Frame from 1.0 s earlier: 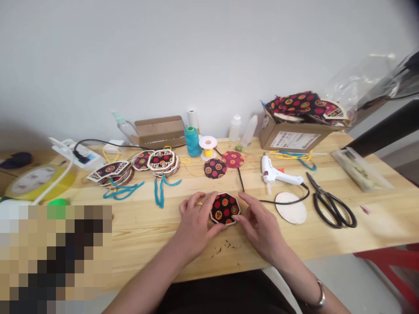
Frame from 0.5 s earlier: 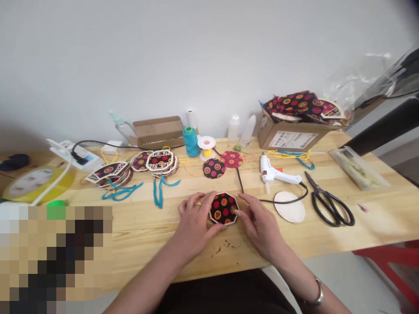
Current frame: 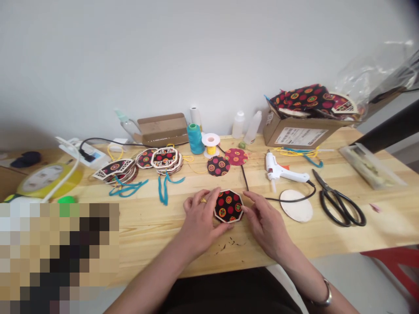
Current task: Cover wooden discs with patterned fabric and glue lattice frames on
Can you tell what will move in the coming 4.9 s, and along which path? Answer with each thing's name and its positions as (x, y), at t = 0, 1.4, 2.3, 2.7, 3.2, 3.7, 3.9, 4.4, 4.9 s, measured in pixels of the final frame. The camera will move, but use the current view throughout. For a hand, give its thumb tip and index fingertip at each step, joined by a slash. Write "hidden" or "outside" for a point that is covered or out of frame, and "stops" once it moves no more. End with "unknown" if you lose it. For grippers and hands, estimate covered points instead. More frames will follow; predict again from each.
thin octagonal wooden frame: (228, 207) (192, 202) stops
left hand: (229, 221)/(220, 189) (192, 211)/(183, 190) (215, 229)/(230, 223) (213, 229)/(229, 223) (216, 229)/(230, 223) (220, 230)/(229, 223) (221, 233)/(229, 223) (214, 229)/(227, 221) (148, 170)/(151, 163)
right hand: (246, 206)/(244, 193) (250, 206)/(243, 196) (243, 223)/(231, 226) (250, 218)/(235, 222) (245, 225)/(228, 224) (249, 219)/(231, 216) (247, 219)/(230, 218) (249, 217)/(233, 212) (249, 218)/(233, 213)

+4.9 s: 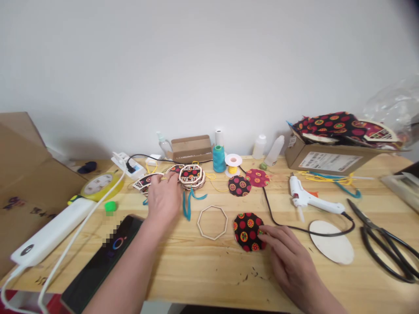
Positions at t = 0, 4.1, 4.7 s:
right hand: (275, 246)/(258, 237) (259, 246)/(253, 251) (258, 246)/(251, 251)

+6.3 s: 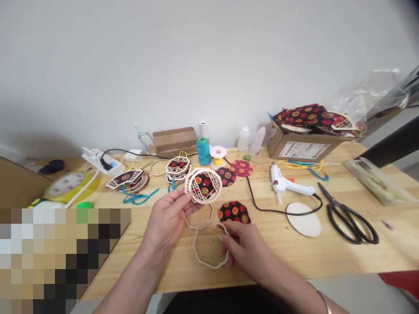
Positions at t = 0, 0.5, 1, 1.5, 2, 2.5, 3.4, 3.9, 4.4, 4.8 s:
thin scalloped wooden frame: (212, 244) (172, 212) (172, 212) (172, 212) (172, 212) (172, 212) (172, 212) (173, 212) (172, 211) (231, 215)
round wooden lattice frame: (205, 187) (222, 197) (241, 195) (264, 192) (239, 215) (233, 215) stops
octagonal lattice ornament with fabric: (200, 185) (217, 196) (222, 203) (212, 196) (208, 196) (207, 195) (230, 206) (309, 166) (308, 180) (308, 180)
left hand: (196, 191)/(196, 188) (212, 202)/(214, 195) (216, 202)/(220, 199) (207, 199)/(207, 196) (203, 198)/(199, 190) (199, 197)/(197, 189) (212, 206)/(213, 197) (181, 226)/(180, 222) (171, 226)/(173, 228) (222, 232)/(229, 235)
right hand: (218, 235)/(217, 243) (232, 202)/(232, 194) (247, 197)/(247, 193) (273, 191)/(272, 186) (249, 207)/(243, 205) (245, 205)/(237, 206) (242, 204)/(244, 214) (318, 171)/(318, 176) (329, 176)/(328, 178) (256, 204)/(250, 205)

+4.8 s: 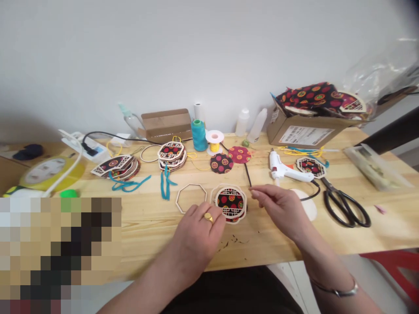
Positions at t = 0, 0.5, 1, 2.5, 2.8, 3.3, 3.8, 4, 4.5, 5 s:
thin scalloped wooden frame: (227, 202) (232, 200) (216, 187) (231, 202) stops
left hand: (218, 220)/(225, 222) (228, 215)/(226, 194) (216, 203)/(211, 187) (227, 220)/(219, 183) (225, 218)/(219, 183) (225, 217)/(218, 183) (224, 217)/(219, 184) (224, 219)/(217, 182) (201, 191)/(201, 183) (205, 200)/(194, 203)
right hand: (253, 191)/(247, 192) (244, 196)/(240, 197) (246, 191)/(242, 193) (237, 216)/(234, 184) (237, 216)/(232, 185) stops

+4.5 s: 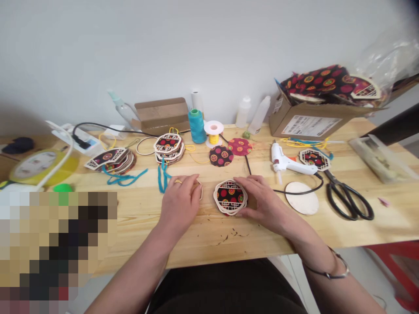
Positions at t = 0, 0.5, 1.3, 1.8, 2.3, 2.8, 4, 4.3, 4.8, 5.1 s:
thin octagonal wooden frame: (187, 190) (190, 191) (183, 165) (188, 174) (236, 188) (231, 193) (231, 196) (231, 197) (231, 196) (231, 193)
thin scalloped wooden frame: (230, 197) (230, 197) (228, 191) (208, 164) (191, 176) stops
left hand: (200, 184)/(199, 177) (204, 193)/(193, 197) (183, 178)/(183, 177) (183, 178)/(184, 177) (210, 197)/(217, 192) (217, 196)/(216, 186) (228, 216)/(220, 180) (227, 214)/(220, 180) (227, 211)/(221, 180) (224, 203)/(214, 178)
right hand: (237, 211)/(232, 180) (237, 211)/(231, 180) (235, 207)/(233, 176) (225, 167)/(211, 157) (249, 170)/(243, 182) (241, 186)/(237, 181) (241, 195)/(237, 173) (240, 208)/(234, 178) (239, 209)/(231, 182) (240, 205)/(233, 179)

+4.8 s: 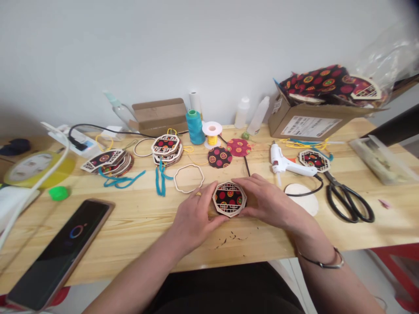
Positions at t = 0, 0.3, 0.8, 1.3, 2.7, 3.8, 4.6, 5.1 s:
thin octagonal wooden frame: (229, 199) (229, 196) (228, 189) (200, 194) (182, 188) stops
thin scalloped wooden frame: (189, 179) (189, 179) (188, 177) (198, 175) (210, 196) hidden (318, 165) (318, 165)
left hand: (226, 214)/(219, 182) (222, 205)/(212, 181) (191, 188)/(194, 189) (187, 191)/(193, 187) (218, 212)/(207, 208) (221, 205)/(217, 183) (196, 190)/(201, 178) (203, 193)/(208, 181)
right hand: (238, 211)/(230, 185) (238, 208)/(232, 181) (238, 203)/(234, 174) (206, 205)/(204, 182) (242, 194)/(235, 195) unknown

